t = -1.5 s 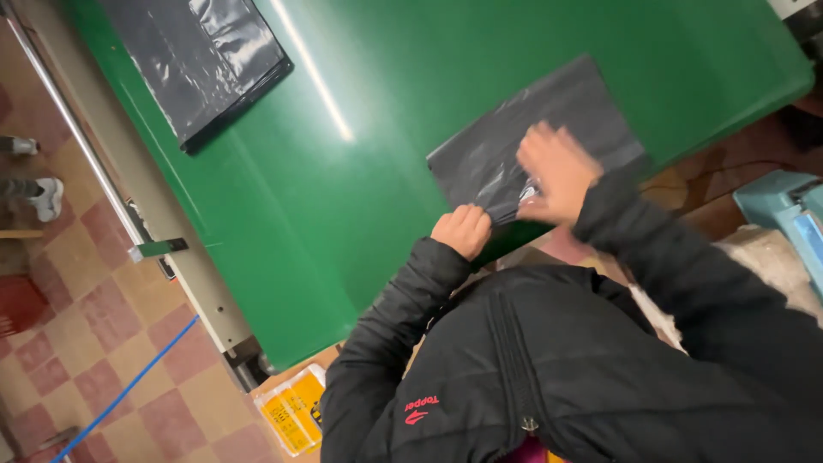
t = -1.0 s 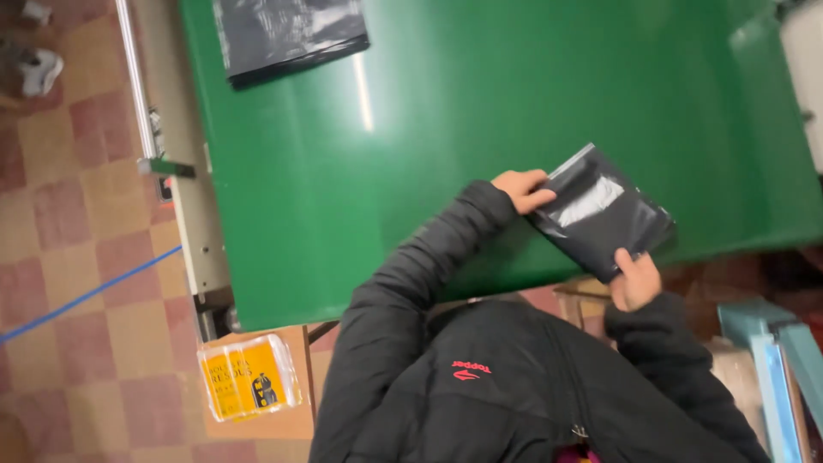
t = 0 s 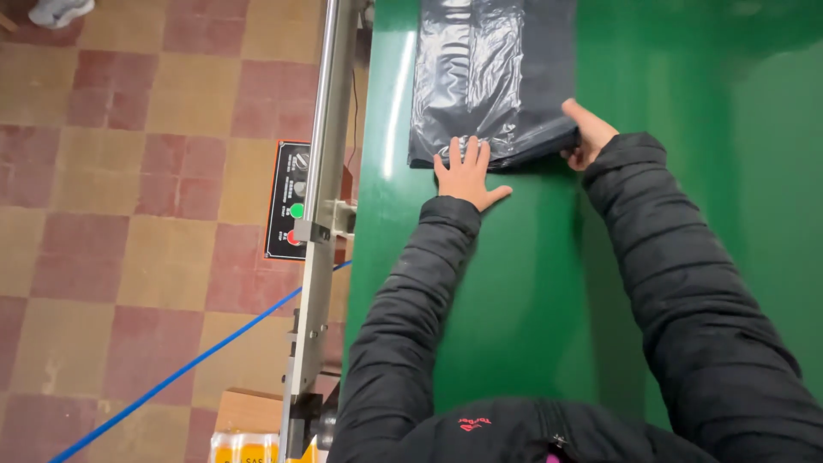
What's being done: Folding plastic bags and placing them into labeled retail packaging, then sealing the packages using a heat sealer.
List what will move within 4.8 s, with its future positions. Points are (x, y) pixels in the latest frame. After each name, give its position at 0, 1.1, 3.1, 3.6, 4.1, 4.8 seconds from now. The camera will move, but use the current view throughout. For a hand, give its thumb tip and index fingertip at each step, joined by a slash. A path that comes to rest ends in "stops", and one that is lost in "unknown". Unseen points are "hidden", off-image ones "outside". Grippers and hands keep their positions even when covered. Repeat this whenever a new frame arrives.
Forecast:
stack of black plastic bags: (495, 75) (598, 350) (541, 320) (563, 342) (553, 339) (560, 352)
left hand: (508, 192)/(482, 140) (560, 457)/(574, 443) (542, 315)/(548, 303) (519, 335)/(531, 315) (527, 328)/(526, 281) (503, 408)/(499, 387)
right hand: (572, 102)/(564, 126) (668, 318)/(585, 333) unknown

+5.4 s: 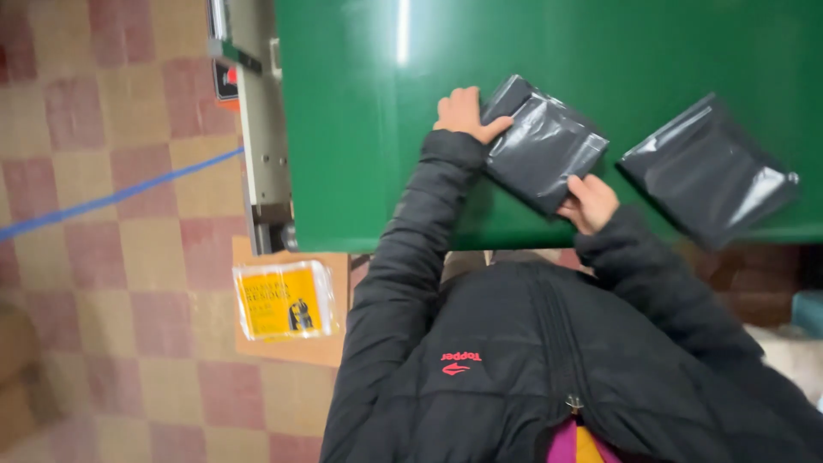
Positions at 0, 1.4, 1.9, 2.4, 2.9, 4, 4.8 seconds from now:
stack of black plastic bags: (543, 145) (543, 159) (569, 205) (514, 210) (505, 197) (494, 192) (503, 221)
yellow printed retail pouch: hidden (277, 309) (478, 103) (490, 97) (479, 99) (480, 95) (490, 139)
left hand: (510, 117)/(479, 97) (268, 312)/(271, 305) (495, 150)/(490, 148) (525, 148)/(519, 134) (471, 173)/(454, 153) (443, 162)/(440, 165) (455, 216)/(454, 221)
right hand: (573, 177)/(562, 170) (553, 155)/(562, 156) (603, 205)/(599, 182) (536, 206)/(546, 195) (543, 162)/(544, 152) (534, 141)/(535, 139) (553, 200)/(553, 206)

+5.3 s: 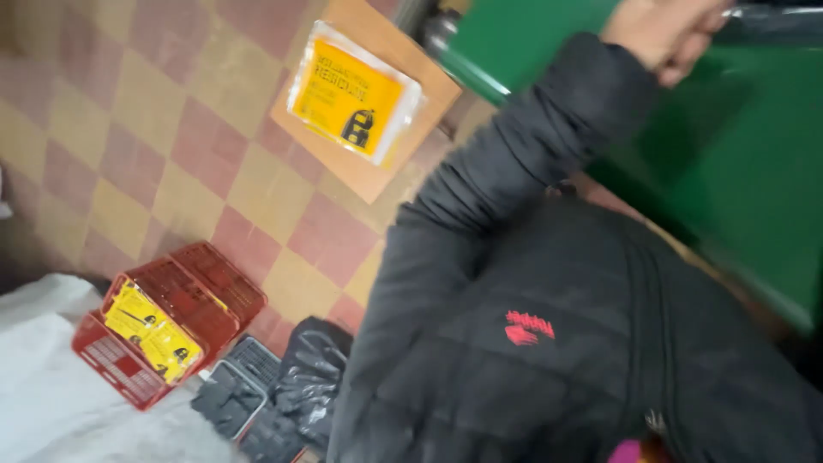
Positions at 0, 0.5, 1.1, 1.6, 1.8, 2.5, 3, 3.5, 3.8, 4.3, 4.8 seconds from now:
stack of black plastic bags: hidden hidden hidden (821, 273) (790, 264) (771, 304) (741, 260) (744, 249) (745, 225) (712, 290) hidden
yellow printed retail pouch: (778, 15) (647, 95) (638, 109) (639, 102) stops
yellow printed retail pouch: hidden (360, 117) (363, 123) (335, 52) outside outside outside outside outside outside outside
left hand: outside/(704, 29) (461, 158)/(459, 154) (392, 147)/(389, 146) (368, 58)/(352, 40) (703, 79)/(729, 78) outside outside outside (751, 162)/(741, 147) (698, 251)/(706, 242) (671, 109)/(666, 95)

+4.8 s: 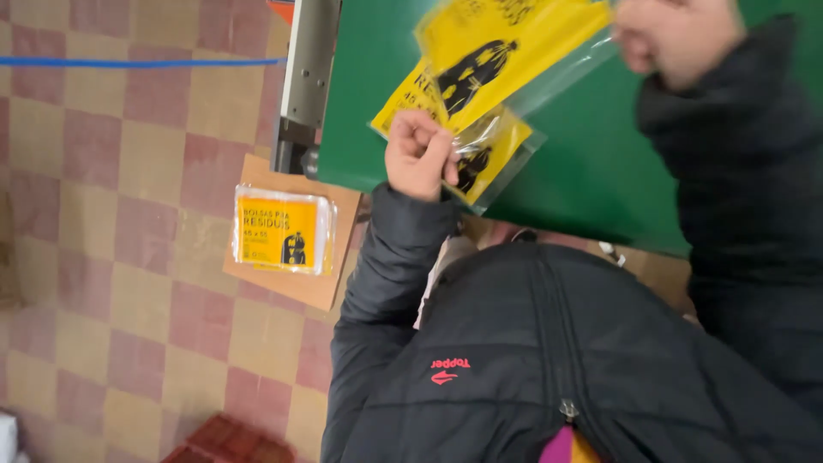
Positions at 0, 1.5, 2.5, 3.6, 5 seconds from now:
yellow printed retail pouch: (460, 139) (461, 156) (650, 445) (672, 395) (676, 378)
yellow printed retail pouch: (514, 45) (478, 145) (658, 450) outside outside
left hand: (448, 135)/(434, 129) (482, 195)/(472, 112) (707, 424)/(695, 422) (762, 380)/(747, 364) (770, 367)/(753, 345)
right hand: (625, 14)/(630, 41) (499, 200)/(504, 197) outside outside outside

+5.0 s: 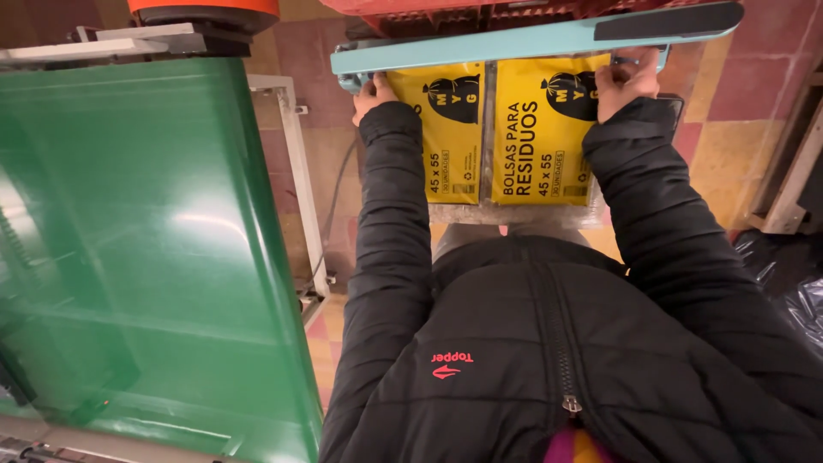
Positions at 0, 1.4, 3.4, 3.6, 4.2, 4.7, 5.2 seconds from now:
yellow printed retail pouch: (435, 132) (432, 142) (432, 142) (432, 142) (433, 143) (438, 139) (456, 136)
light blue heat sealer arm: (534, 40) (499, 54) hidden hidden hidden (488, 76) (497, 79)
left hand: (378, 70)/(372, 78) (560, 139)/(552, 85) (583, 176)/(581, 109) (566, 172)/(558, 114) (471, 150)/(449, 108) (435, 144)/(380, 118) (443, 120)/(437, 107)
right hand: (603, 65)/(634, 48) (572, 36)/(573, 29) unknown

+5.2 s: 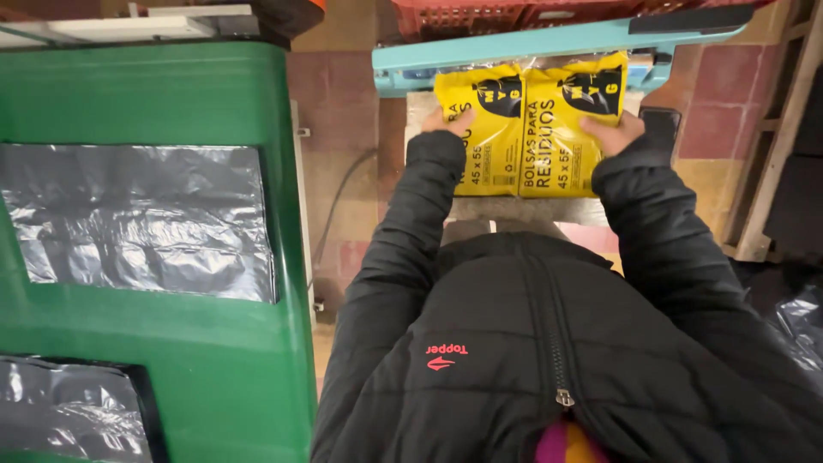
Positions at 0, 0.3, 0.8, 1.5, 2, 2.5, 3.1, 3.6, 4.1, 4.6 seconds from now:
yellow printed retail pouch: (481, 131) (478, 122) outside hidden hidden hidden hidden hidden hidden hidden
yellow printed retail pouch: (571, 129) (640, 144) outside hidden hidden hidden hidden hidden hidden hidden
stack of black plastic bags: (139, 221) (139, 221) (139, 221) (139, 221) (170, 239) (160, 299) (181, 235) (154, 270) (179, 281) (194, 277)
left hand: (472, 112)/(464, 102) (459, 143)/(451, 116) (383, 139)/(366, 109) (296, 268)/(245, 271) (302, 297)/(266, 296) (252, 341)/(243, 345) (207, 294)/(208, 290) (198, 295)/(209, 306) (178, 304)/(171, 309) (234, 278)/(179, 282)
right hand: (584, 120)/(589, 105) (656, 167)/(655, 142) outside (329, 46)/(329, 20) (271, 130)/(285, 88) (223, 178)/(203, 151) unknown

